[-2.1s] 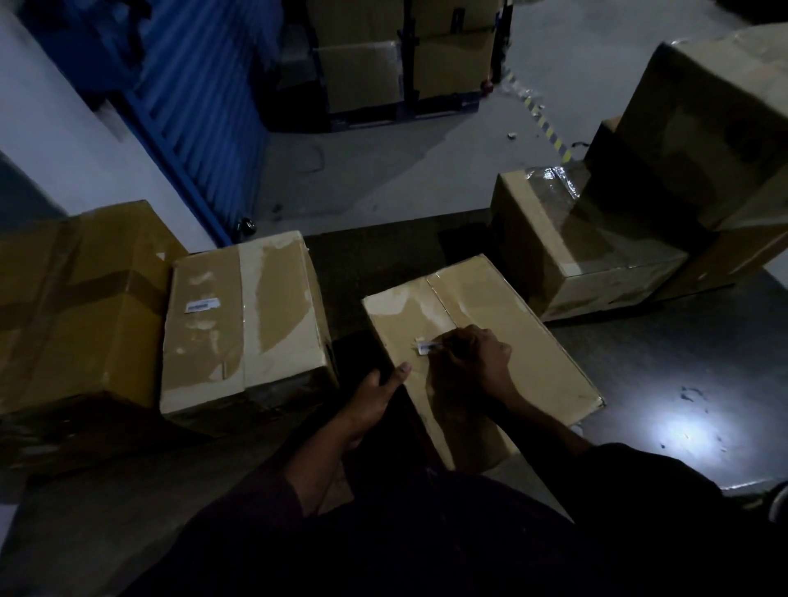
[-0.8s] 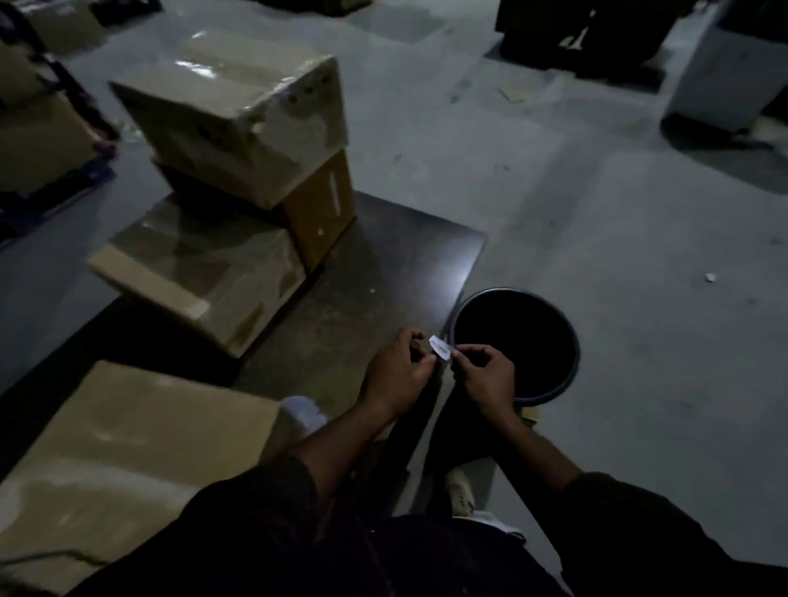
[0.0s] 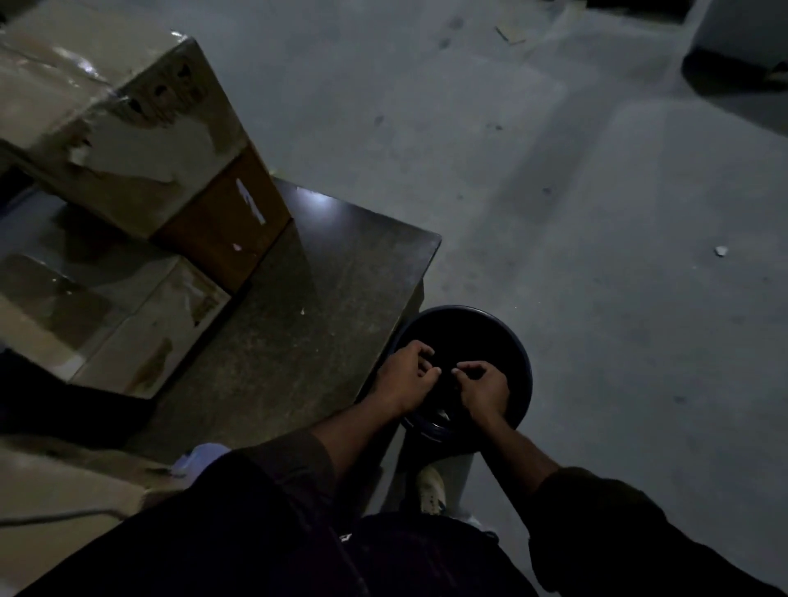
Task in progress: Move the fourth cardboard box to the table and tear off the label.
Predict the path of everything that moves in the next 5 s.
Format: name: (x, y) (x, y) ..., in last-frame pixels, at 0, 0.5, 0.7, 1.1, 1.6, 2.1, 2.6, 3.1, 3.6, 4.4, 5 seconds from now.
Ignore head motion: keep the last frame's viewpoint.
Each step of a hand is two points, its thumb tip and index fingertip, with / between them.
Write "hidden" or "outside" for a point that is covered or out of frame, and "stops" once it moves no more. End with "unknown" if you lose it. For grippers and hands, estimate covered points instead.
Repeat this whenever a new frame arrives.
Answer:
tan cardboard box with clear tape: (62, 505) (62, 505) (62, 505) (75, 514) (73, 519) (92, 511) (105, 511) (102, 512) (102, 511) (86, 521) (5, 535)
left hand: (438, 368)/(432, 356) (201, 394)/(208, 428) (30, 519)/(46, 537) outside outside outside outside outside outside outside outside
right hand: (456, 371)/(458, 369) (224, 417)/(232, 433) (73, 528)/(76, 536) outside outside outside outside outside outside outside outside

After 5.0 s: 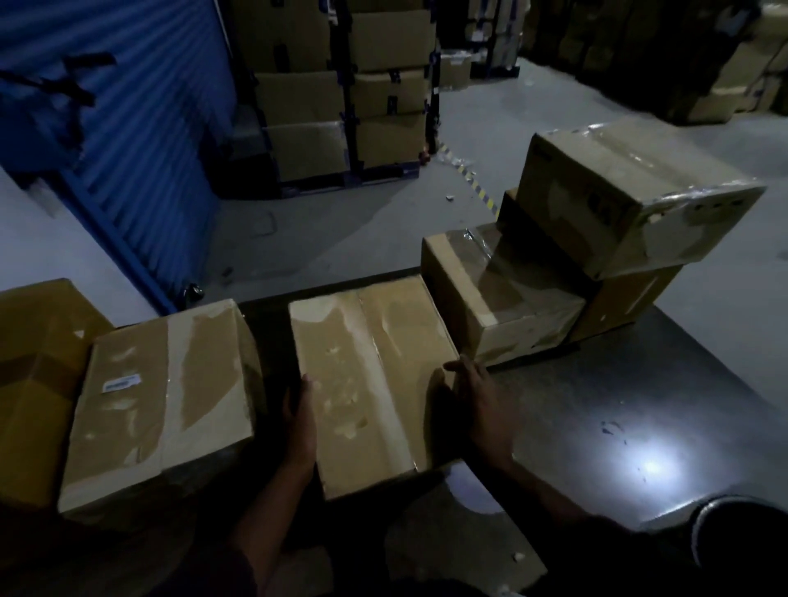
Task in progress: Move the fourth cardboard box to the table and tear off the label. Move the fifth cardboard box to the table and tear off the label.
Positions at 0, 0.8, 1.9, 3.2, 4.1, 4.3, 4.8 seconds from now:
tan cardboard box with clear tape: (373, 384) (523, 223) (521, 247) stops
small cardboard box with torn pale patches: (162, 409) (162, 409) (162, 409) (191, 394) (339, 398) (379, 409) (393, 416)
left hand: (306, 380)/(308, 378) (481, 209)/(466, 208) (382, 304)/(370, 293) (96, 471)/(64, 461) (272, 407)/(250, 418) (298, 413)/(294, 434) (324, 442)/(327, 470)
right hand: (451, 391)/(451, 360) (583, 214)/(579, 203) (407, 309)/(398, 288) (177, 425)/(196, 398) (361, 398)/(391, 373) (404, 395)/(430, 383) (386, 426)/(381, 391)

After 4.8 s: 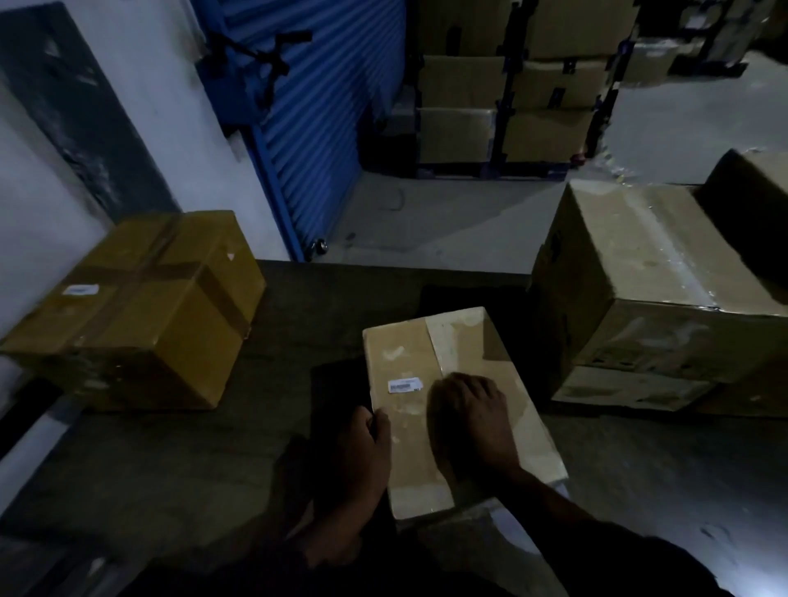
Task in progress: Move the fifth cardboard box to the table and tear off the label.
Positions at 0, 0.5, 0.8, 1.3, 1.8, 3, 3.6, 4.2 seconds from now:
small white barcode label: (405, 385) (405, 385) (395, 398) stops
left hand: (381, 409)/(376, 434) (383, 391)/(366, 411) (393, 404)/(365, 409) (391, 389)/(357, 385) (389, 388)/(356, 387) (387, 387)/(355, 385) (384, 386)/(355, 386) (379, 380)/(358, 386)
right hand: (441, 418)/(447, 384) (417, 407)/(420, 393) (413, 401)/(416, 389) (412, 397)/(412, 389) (415, 395)/(419, 394) (415, 406)/(421, 397) (410, 403)/(415, 395) (404, 401)/(409, 391)

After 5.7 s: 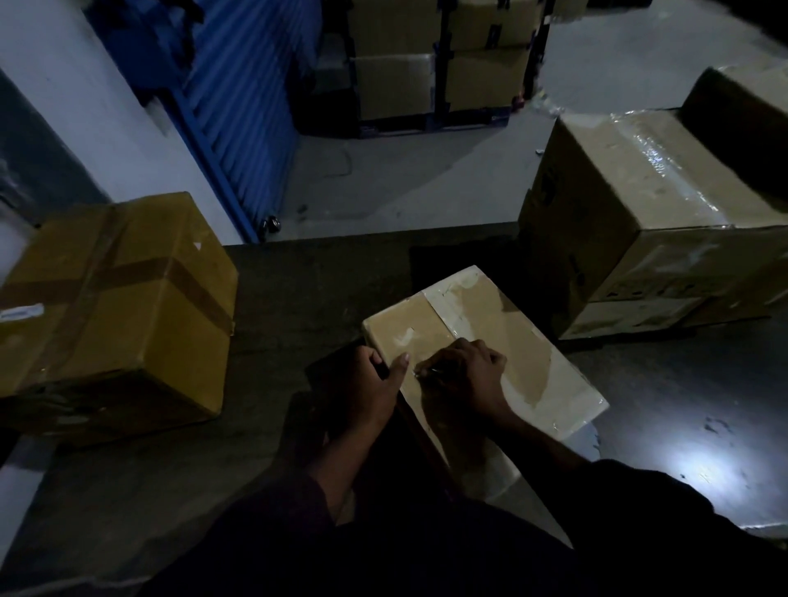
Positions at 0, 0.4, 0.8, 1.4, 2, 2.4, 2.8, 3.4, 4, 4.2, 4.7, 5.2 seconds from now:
small cardboard box with torn pale patches: (481, 379) (482, 380) (482, 380) (481, 380) (477, 377) (462, 372) stops
small white barcode label: (425, 372) (424, 372) (424, 373) (429, 364) (448, 363) (494, 369) (604, 434) outside hidden hidden hidden hidden
left hand: (404, 355)/(384, 362) (403, 355)/(381, 363) (403, 355)/(382, 364) (402, 354)/(382, 363) (411, 359)/(391, 350) (483, 353)/(469, 350) (595, 411)/(590, 399) outside outside outside outside (470, 377)/(451, 369)
right hand: (424, 372)/(423, 363) (428, 371)/(425, 366) (424, 373)/(427, 365) (433, 358)/(433, 359) (452, 366)/(455, 348) (511, 370)/(508, 370) (621, 445)/(633, 443) outside outside outside outside (500, 420)/(490, 401)

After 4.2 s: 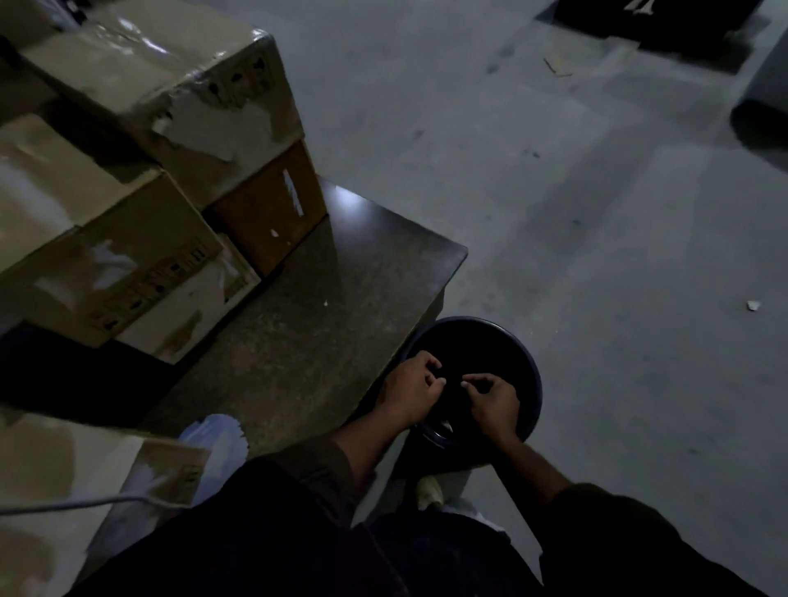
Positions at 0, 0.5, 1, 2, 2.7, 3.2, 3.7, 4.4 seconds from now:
small cardboard box with torn pale patches: (80, 492) (80, 492) (80, 492) (88, 482) (80, 482) (86, 478) stops
left hand: (443, 380)/(438, 368) (267, 365)/(270, 366) outside outside outside outside outside outside
right hand: (464, 383)/(463, 380) (273, 375)/(264, 381) outside outside outside outside outside outside

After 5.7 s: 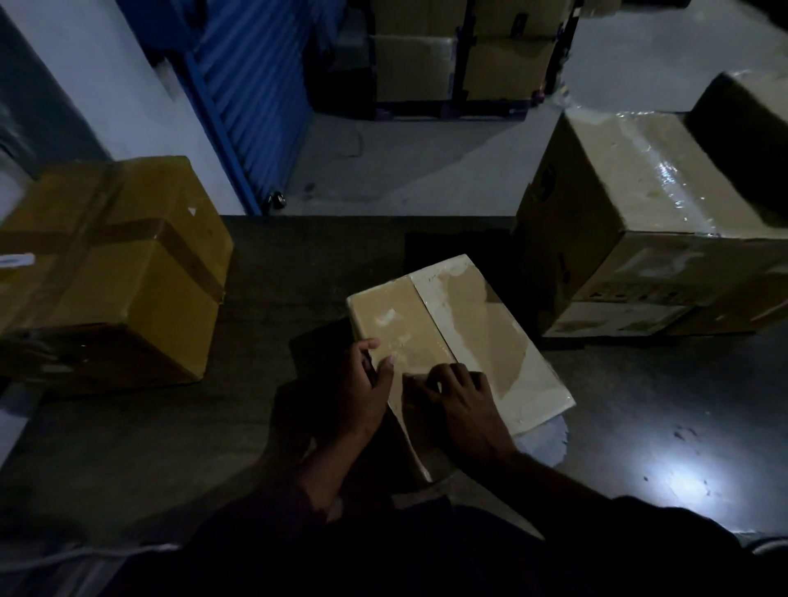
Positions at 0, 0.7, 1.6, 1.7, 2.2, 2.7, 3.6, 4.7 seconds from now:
small cardboard box with torn pale patches: (457, 361) (457, 361) (457, 359) (456, 359) (457, 359) (451, 362) (430, 344) (430, 344)
left hand: (390, 357)/(378, 342) (391, 357)/(377, 341) (389, 356)/(378, 341) (389, 353)/(378, 340) (390, 355)/(378, 339) (407, 342)/(392, 327) outside outside
right hand: (425, 409)/(416, 383) (429, 389)/(431, 368) (426, 389)/(429, 387) (431, 375)/(434, 379) (419, 381)/(414, 375) (461, 368)/(470, 378) outside outside

